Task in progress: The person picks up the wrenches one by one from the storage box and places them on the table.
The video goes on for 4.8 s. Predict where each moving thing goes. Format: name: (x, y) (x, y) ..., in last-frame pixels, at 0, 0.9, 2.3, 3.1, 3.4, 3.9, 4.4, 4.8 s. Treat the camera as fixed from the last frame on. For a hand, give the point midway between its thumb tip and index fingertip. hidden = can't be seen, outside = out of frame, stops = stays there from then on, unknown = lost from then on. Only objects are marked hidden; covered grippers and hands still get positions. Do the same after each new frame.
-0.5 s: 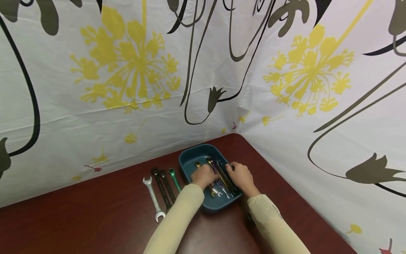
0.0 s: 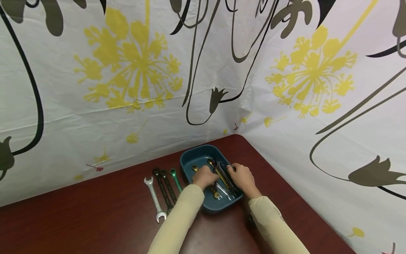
purple wrench: hidden (219, 176) (216, 162) (197, 153) (180, 158) (155, 176) (148, 191) (142, 201)
left hand: (220, 180) (223, 172) (223, 165) (206, 157) (189, 162) (165, 180) (157, 194) (152, 201)

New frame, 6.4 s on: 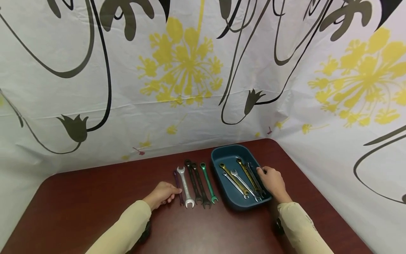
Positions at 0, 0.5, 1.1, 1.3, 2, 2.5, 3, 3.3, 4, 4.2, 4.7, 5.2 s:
gold wrench: (235, 180) (235, 180) (235, 180) (235, 180) (235, 180) (235, 180) (235, 180) (235, 180) (235, 180) (235, 180) (232, 179) (222, 174)
blue plastic storage box: (240, 176) (240, 177) (240, 177) (240, 176) (241, 177) (240, 178) (240, 177) (240, 177) (240, 177) (240, 177) (240, 177) (228, 175)
left hand: (183, 193) (184, 193) (187, 183) (199, 170) (240, 153) (246, 156) (246, 161) (249, 167) (249, 179) (247, 181) (242, 181) (230, 178)
right hand: (262, 172) (263, 171) (263, 172) (262, 172) (262, 173) (262, 172) (262, 173) (262, 172) (262, 172) (262, 172) (261, 171) (251, 168)

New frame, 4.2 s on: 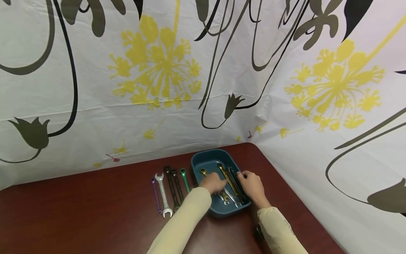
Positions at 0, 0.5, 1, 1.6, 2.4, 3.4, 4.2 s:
gold wrench: (216, 187) (213, 185) (202, 180) (203, 180) (204, 181) (212, 170) (211, 166)
blue plastic storage box: (221, 182) (220, 182) (209, 181) stops
left hand: (227, 186) (223, 186) (211, 184) (211, 183) (212, 184) (215, 179) (214, 169)
right hand: (242, 176) (242, 176) (232, 173) stops

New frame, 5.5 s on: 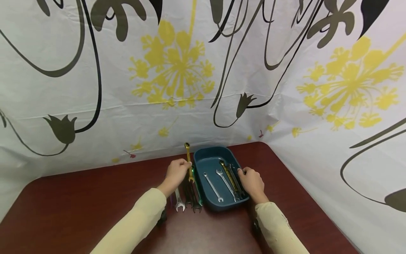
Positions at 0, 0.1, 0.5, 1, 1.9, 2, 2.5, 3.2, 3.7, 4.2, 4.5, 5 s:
gold wrench: (190, 163) (186, 163) (169, 168) (158, 177) (156, 193) (156, 193) (155, 193) (155, 194) (159, 185) stops
left hand: (194, 166) (191, 167) (179, 172) (171, 180) (167, 192) (167, 192) (167, 194) (167, 193) (183, 176) (208, 170) (223, 169) (226, 173)

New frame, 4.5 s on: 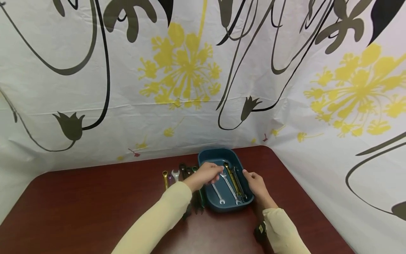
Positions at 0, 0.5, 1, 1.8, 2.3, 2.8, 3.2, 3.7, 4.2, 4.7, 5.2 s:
small silver wrench: (217, 192) (217, 192) (217, 192) (217, 193) (218, 192) (217, 184) (218, 182) (219, 170) (209, 168) (194, 168) (174, 173)
left hand: (226, 171) (229, 176) (227, 183) (219, 186) (222, 187) (223, 188) (225, 185) (222, 172) (212, 167) (196, 167) (177, 171)

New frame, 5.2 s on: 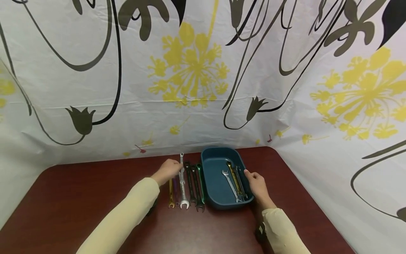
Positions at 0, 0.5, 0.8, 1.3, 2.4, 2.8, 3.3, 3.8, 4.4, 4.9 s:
small silver wrench: (182, 169) (170, 175) (164, 180) (165, 187) (167, 187) (170, 186) stops
left hand: (183, 168) (172, 174) (166, 180) (164, 185) (164, 189) (165, 189) (167, 183) (197, 162) (229, 162) (241, 168)

